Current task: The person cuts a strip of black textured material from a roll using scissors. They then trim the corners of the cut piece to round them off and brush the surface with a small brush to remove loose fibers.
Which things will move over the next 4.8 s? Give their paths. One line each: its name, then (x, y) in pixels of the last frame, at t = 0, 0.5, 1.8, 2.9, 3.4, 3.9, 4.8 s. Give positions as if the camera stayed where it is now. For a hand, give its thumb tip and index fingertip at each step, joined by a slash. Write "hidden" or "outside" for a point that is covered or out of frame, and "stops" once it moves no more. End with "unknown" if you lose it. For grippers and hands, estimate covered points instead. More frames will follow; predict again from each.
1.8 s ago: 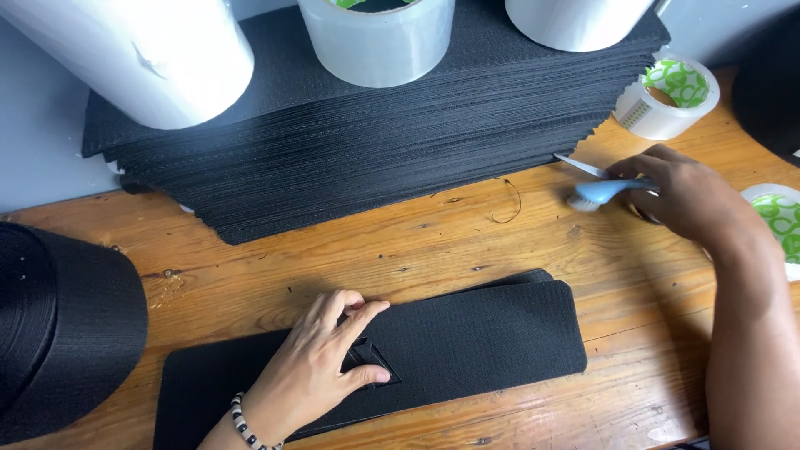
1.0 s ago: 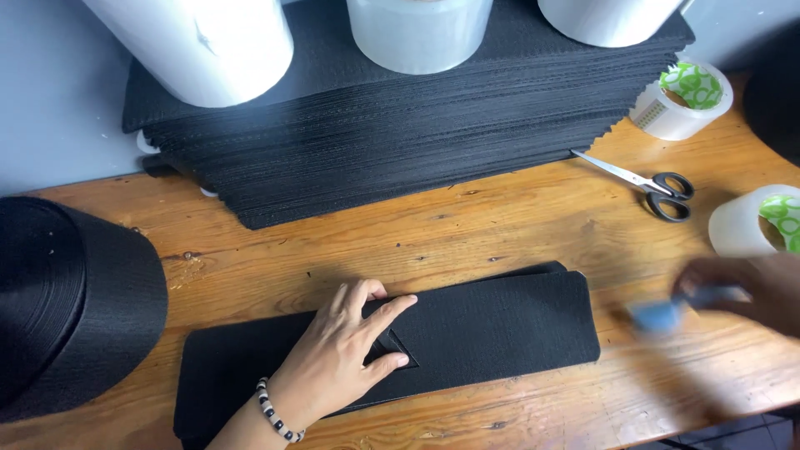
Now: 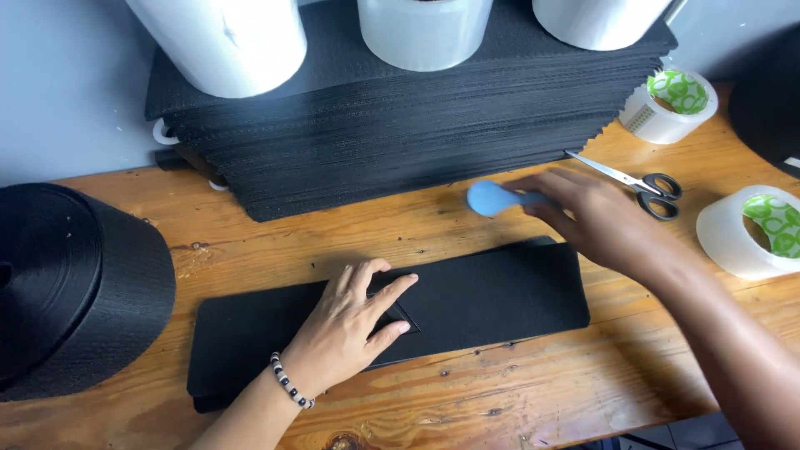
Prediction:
small light blue brush: (505, 199) (470, 189) (621, 262) (525, 185) (523, 225) (506, 230) (551, 212)
black logo-cutout panel with white printed backing: (412, 312) (412, 311) (408, 307) (355, 298) (375, 299) (385, 301) (393, 294)
left hand: (406, 324)/(412, 277) (407, 323)/(413, 275) (404, 321)/(411, 273) (441, 340)/(444, 268) (357, 306)/(365, 252) (356, 300)/(345, 256) (348, 308)/(343, 268)
right hand: (531, 213)/(512, 191) (490, 195)/(478, 182) (640, 268)/(628, 257) (547, 201)/(538, 187) (540, 257)/(541, 232) (539, 271)/(527, 233) (572, 240)/(567, 227)

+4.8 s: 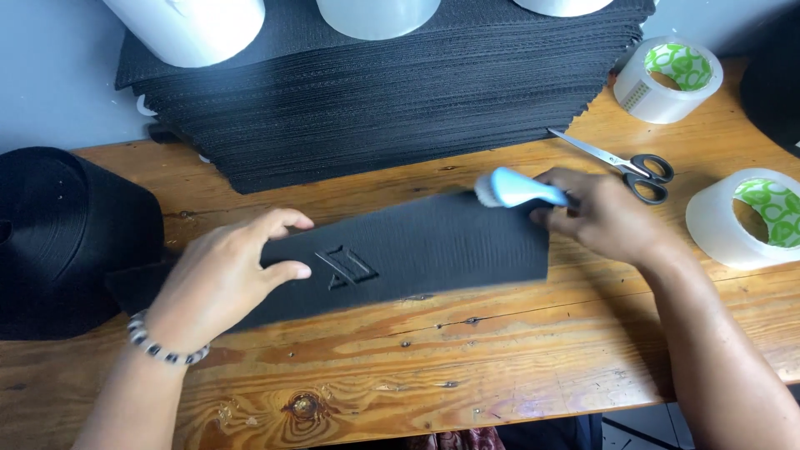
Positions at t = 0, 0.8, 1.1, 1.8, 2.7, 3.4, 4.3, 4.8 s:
small light blue brush: (521, 190) (571, 316) (588, 244) (478, 257) (562, 168) (499, 212) (489, 216) (490, 210)
black textured strip: hidden (363, 268) (355, 258) (347, 259) (419, 284) (392, 276) (333, 281) (329, 282)
black logo-cutout panel with white printed backing: (350, 264) (430, 325) (427, 302) (290, 286) stops
left hand: (306, 275)/(302, 237) (341, 370)/(329, 309) (344, 345)/(328, 283) (334, 303)/(340, 264) (316, 273)/(299, 261) (291, 248)/(274, 235) (456, 309)/(456, 235) (455, 300)/(461, 226)
right hand: (541, 219)/(537, 206) (582, 301)/(525, 278) (598, 255)/(567, 226) (506, 302)/(474, 235) (561, 192)/(570, 194) (510, 222)/(525, 215) (511, 221)/(518, 218) (508, 220)/(513, 213)

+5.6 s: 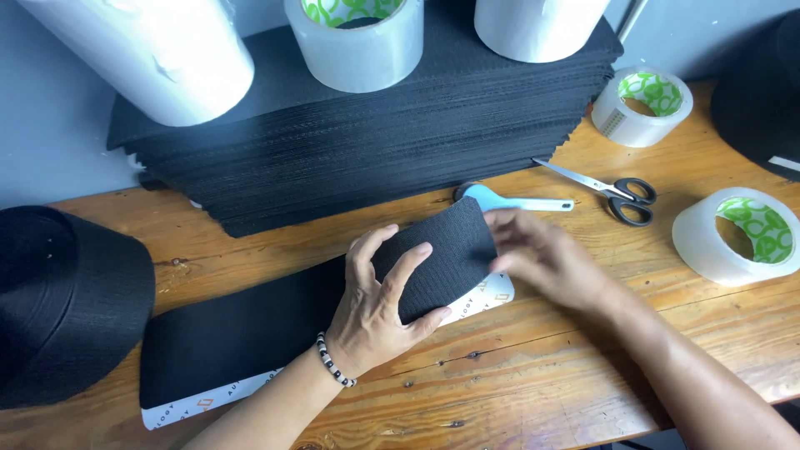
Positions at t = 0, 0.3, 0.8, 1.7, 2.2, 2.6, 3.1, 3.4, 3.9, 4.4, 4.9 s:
black-handled scissors: (608, 191) (608, 191) (608, 191) (608, 191) (570, 190) (567, 192) (566, 202) (569, 202) (579, 222) (555, 196) (470, 270)
black textured strip: (312, 306) (403, 282) (433, 349) (413, 344) (408, 352) (408, 343) (411, 345) (411, 347) (412, 349) (405, 343) (386, 341)
left hand: (451, 312)/(425, 248) (411, 294)/(394, 218) (446, 281)/(437, 277) (417, 280)/(417, 274) (406, 284)/(412, 287) (404, 281)/(403, 293) (407, 280)/(413, 274) (408, 282)/(414, 281) (407, 288)/(416, 274) (398, 285)/(404, 278) (373, 292)/(377, 286)
right hand: (501, 255)/(479, 228) (503, 225)/(506, 208) (470, 270)/(463, 226) (537, 224)/(538, 214) (614, 208)/(612, 184) (607, 210)/(600, 181) (613, 221)/(580, 180) (607, 226)/(587, 171) (612, 225)/(596, 211) (541, 244)/(526, 240) (465, 313)/(476, 308)

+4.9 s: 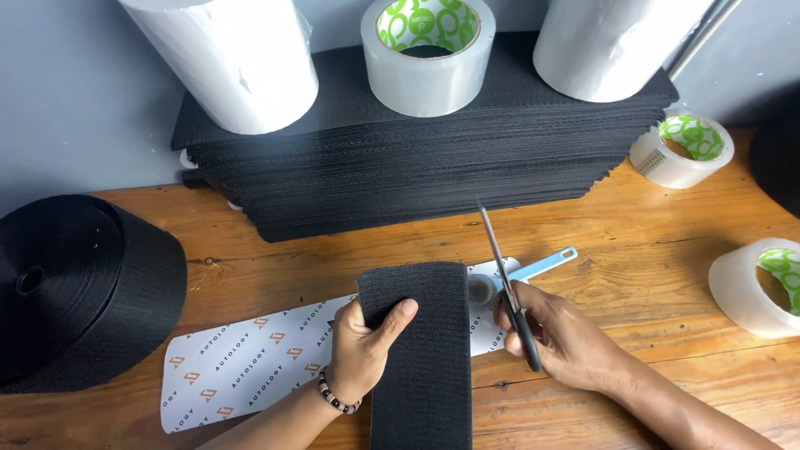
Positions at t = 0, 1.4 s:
black-handled scissors: (509, 295) (484, 316)
left hand: (411, 308)/(413, 302) (404, 310)/(401, 321)
right hand: (504, 338)/(511, 334) (483, 367)/(518, 338)

